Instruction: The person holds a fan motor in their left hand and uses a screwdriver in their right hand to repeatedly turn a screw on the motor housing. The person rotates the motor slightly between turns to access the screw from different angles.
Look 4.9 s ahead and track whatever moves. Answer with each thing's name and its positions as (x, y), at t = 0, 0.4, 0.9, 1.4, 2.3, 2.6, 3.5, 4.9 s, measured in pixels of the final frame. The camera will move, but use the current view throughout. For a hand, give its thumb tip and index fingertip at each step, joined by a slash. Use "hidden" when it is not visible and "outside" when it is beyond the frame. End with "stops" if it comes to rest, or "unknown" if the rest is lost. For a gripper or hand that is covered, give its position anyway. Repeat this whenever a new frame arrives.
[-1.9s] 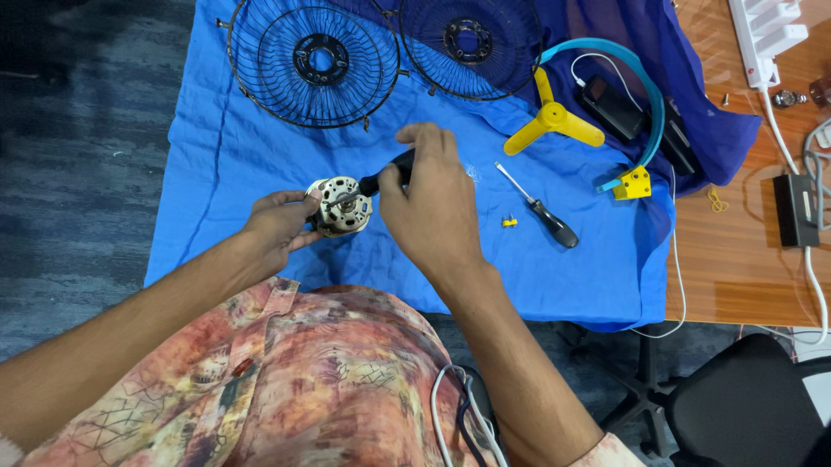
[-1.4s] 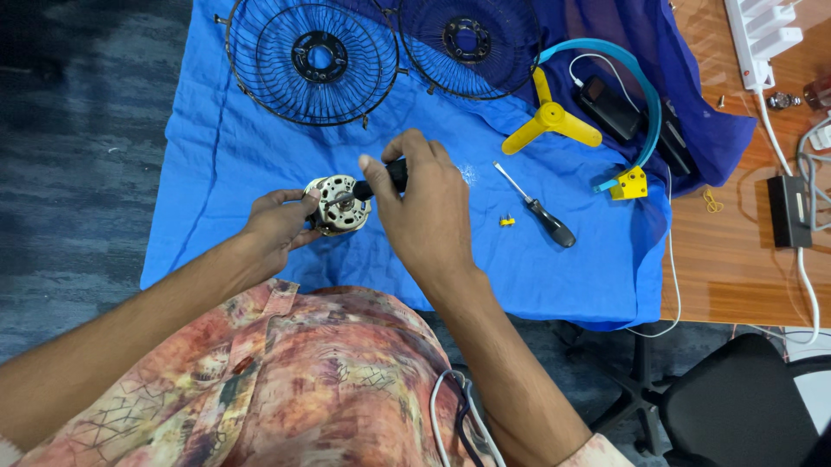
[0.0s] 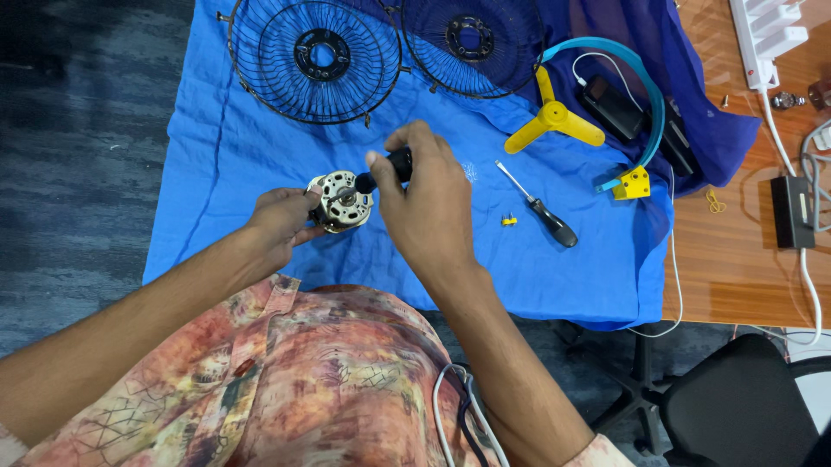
left hand: (318, 188)/(318, 196) (320, 190)/(320, 199) (319, 188)/(318, 195) (317, 188)/(301, 172) (338, 216)/(335, 180) (335, 224)/(331, 169) (328, 233)/(326, 180) (341, 225)/(332, 173)
right hand: (374, 155)/(395, 148) (382, 161)/(410, 169) (380, 148)/(405, 110) (384, 147)/(407, 145) (362, 145)/(383, 124) (373, 133)/(396, 121) (370, 146)/(381, 115) (354, 152)/(371, 132)

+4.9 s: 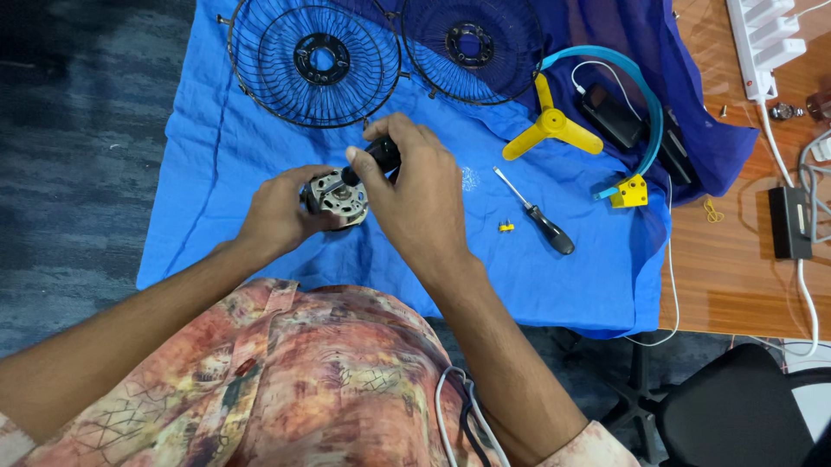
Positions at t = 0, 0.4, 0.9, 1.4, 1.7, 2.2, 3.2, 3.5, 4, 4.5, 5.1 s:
large black-handled screwdriver: (361, 169) (358, 166) (360, 164) (362, 164) (361, 157) (368, 158) (363, 161) (364, 161) (365, 154) (367, 164) (384, 159)
right hand: (353, 150)/(370, 131) (340, 153)/(357, 120) (346, 146)/(369, 122) (352, 138)/(379, 129) (365, 134)/(374, 106) (372, 142)/(384, 112) (353, 139)/(382, 117) (368, 124)/(382, 113) (358, 130)/(377, 89) (358, 138)/(377, 119) (385, 125)/(410, 128)

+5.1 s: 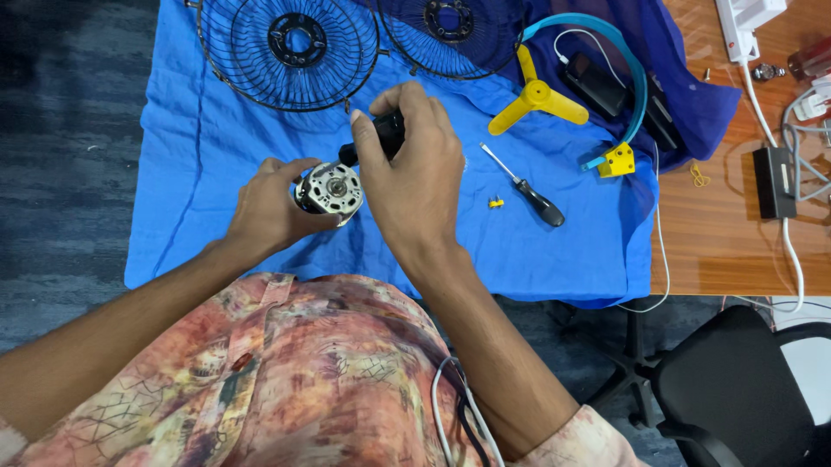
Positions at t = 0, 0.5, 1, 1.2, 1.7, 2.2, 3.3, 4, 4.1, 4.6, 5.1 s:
large black-handled screwdriver: (358, 149) (356, 155) (349, 148) (353, 152) (350, 151) (354, 156) (340, 153) (344, 155) (341, 153) (347, 152) (352, 154)
left hand: (337, 223)/(316, 164) (334, 224)/(319, 168) (336, 235)/(315, 164) (335, 235)/(322, 167) (333, 231)/(317, 168) (335, 232)/(315, 167) (330, 231)/(315, 165) (328, 237)/(326, 173) (324, 232)/(325, 175) stops
right hand: (357, 114)/(384, 115) (357, 122)/(373, 109) (357, 119)/(371, 86) (356, 119)/(384, 121) (354, 124)/(369, 94) (351, 124)/(374, 128) (339, 133)/(361, 105) (340, 120)/(368, 109) (341, 119)/(356, 95) (356, 100)/(377, 97) (348, 115)/(381, 131)

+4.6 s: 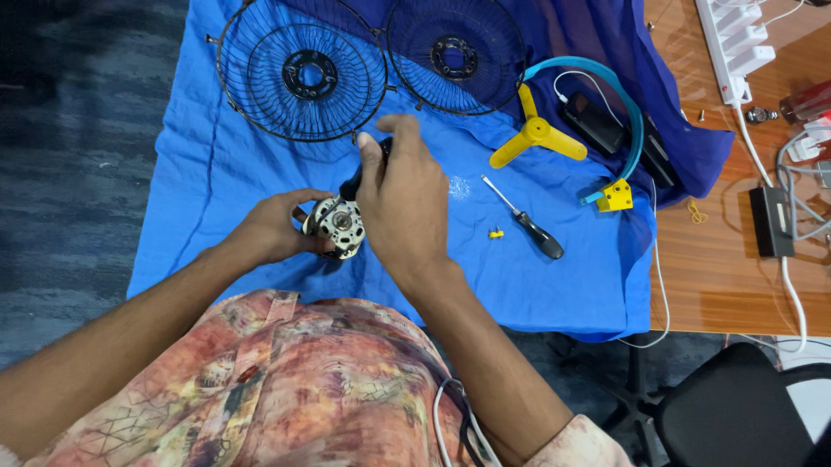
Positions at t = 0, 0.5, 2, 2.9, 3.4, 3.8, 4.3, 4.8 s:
large black-handled screwdriver: (356, 182) (360, 183) (371, 189) (363, 186) (366, 196) stops
right hand: (366, 134)/(386, 131) (357, 146)/(388, 161) (381, 146)/(398, 146) (358, 154)/(376, 138) (372, 156)/(395, 171) (375, 164)/(396, 151) (381, 153)/(404, 143) (386, 155)/(398, 148)

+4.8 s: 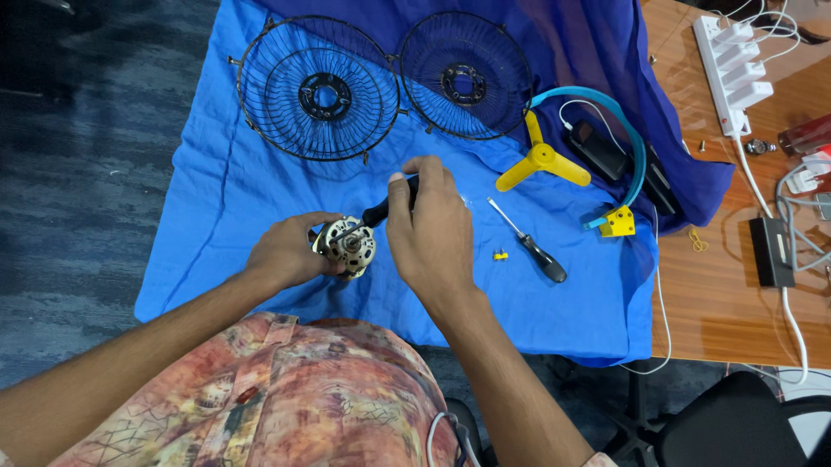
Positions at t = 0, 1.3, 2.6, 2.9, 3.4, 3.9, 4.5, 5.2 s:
large black-handled screwdriver: (380, 211) (383, 213) (378, 211) (374, 211) (376, 216) (365, 209) stops
right hand: (397, 176)/(408, 170) (388, 176)/(428, 176) (397, 167)/(413, 166) (382, 177)/(412, 167) (393, 174)/(410, 177) (365, 173)/(382, 157) (365, 167)/(375, 150) (371, 183)/(380, 167)

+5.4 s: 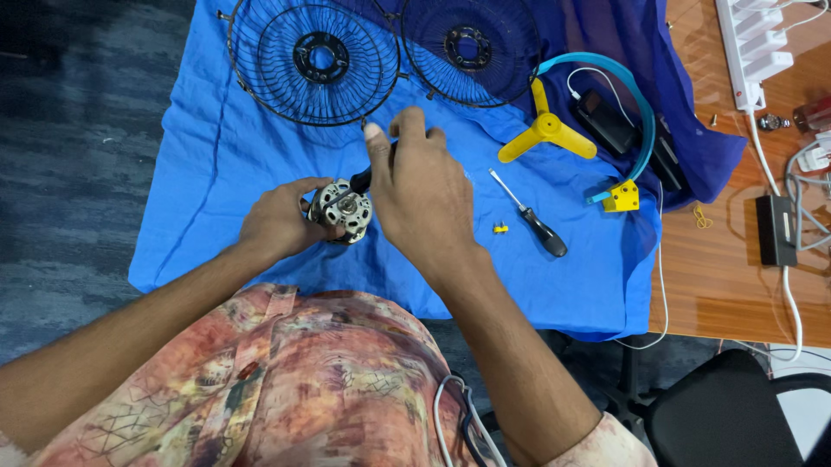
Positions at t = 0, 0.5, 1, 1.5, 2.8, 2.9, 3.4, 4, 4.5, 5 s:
right hand: (378, 137)/(400, 138) (375, 147)/(384, 120) (371, 137)/(384, 139) (378, 138)/(402, 151) (381, 138)/(397, 144) (390, 140)/(409, 149) (374, 153)/(381, 126) (379, 128)/(403, 136) (371, 138)/(386, 131) (376, 132)/(404, 137)

